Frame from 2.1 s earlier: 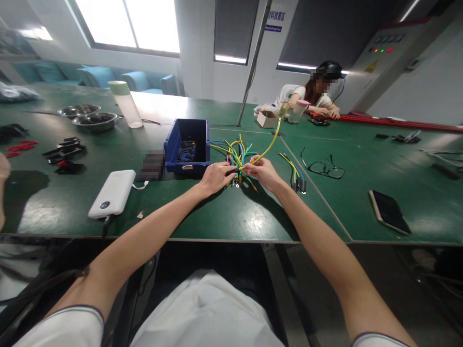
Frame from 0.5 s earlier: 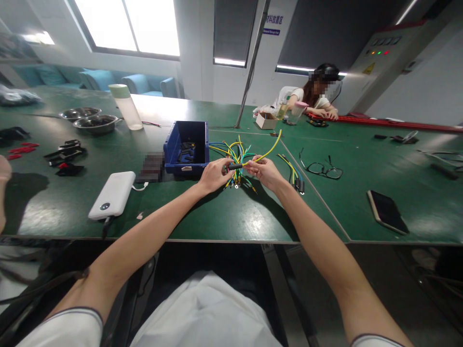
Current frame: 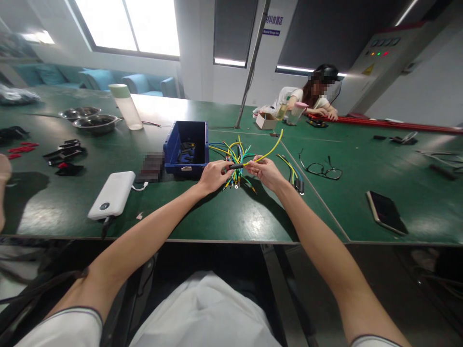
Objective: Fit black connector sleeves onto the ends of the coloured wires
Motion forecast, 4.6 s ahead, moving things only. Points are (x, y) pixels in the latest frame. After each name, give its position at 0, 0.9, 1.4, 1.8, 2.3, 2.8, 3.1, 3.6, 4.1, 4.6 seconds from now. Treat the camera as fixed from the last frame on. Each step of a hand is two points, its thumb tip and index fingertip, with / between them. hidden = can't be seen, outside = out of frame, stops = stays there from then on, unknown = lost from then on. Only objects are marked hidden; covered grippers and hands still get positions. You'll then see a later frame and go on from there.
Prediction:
black connector sleeve: (235, 167) (235, 167) (236, 167) (236, 167) (237, 168) (238, 167) (238, 168) (241, 168) (253, 167) (267, 169)
right hand: (249, 163)/(255, 161) (248, 164)/(253, 162) (247, 165)/(252, 162) (246, 166)/(251, 163) (246, 166)/(251, 163) (247, 164)/(251, 163) (247, 164)/(251, 161) (249, 163)/(254, 153) (257, 159)/(263, 150) (268, 159)/(271, 152)

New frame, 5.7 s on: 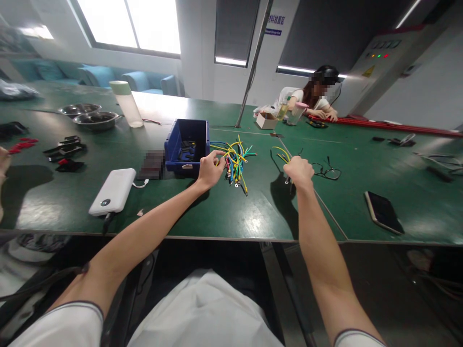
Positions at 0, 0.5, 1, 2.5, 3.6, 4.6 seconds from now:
thin yellow-green wire: hidden hidden hidden (242, 163) (251, 164) (261, 157)
left hand: (224, 159)/(226, 157) (222, 156)/(224, 154) (224, 158)/(225, 156) (229, 165)/(232, 162) (235, 174)/(239, 169) (227, 161)/(227, 160)
right hand: (288, 168)/(291, 166) (291, 170)/(294, 168) (293, 172)/(295, 169) (245, 162)/(241, 169) (253, 159)/(254, 162) (254, 157)/(255, 158)

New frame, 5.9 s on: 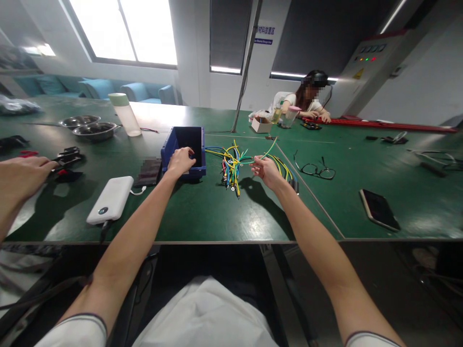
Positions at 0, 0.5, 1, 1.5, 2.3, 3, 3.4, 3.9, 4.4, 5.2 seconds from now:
black connector sleeve: hidden hidden hidden hidden hidden (192, 147) (197, 148) (208, 153) (213, 156) (217, 162)
left hand: (194, 160)/(194, 154) (197, 164)/(196, 162) (194, 167)/(197, 164) (193, 167)/(196, 162) (193, 160)/(194, 157) (194, 149)/(193, 150) (199, 146)/(199, 151) (211, 153)/(210, 154) (217, 159)/(216, 157) (222, 165)/(223, 162)

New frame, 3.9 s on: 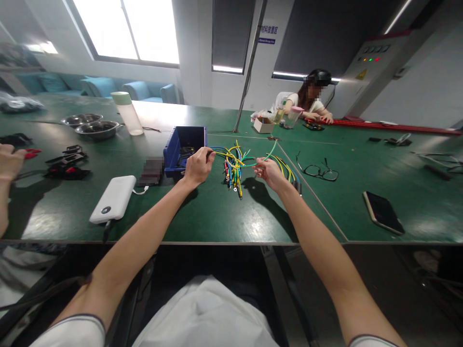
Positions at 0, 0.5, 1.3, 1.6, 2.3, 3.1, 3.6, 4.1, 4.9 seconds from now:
black connector sleeve: (211, 153) (216, 157) (220, 163) (221, 165) (223, 167) stops
left hand: (214, 153)/(213, 154) (220, 159)/(219, 157) (224, 165)/(225, 162) (225, 167)/(227, 163) (226, 168)/(228, 165) stops

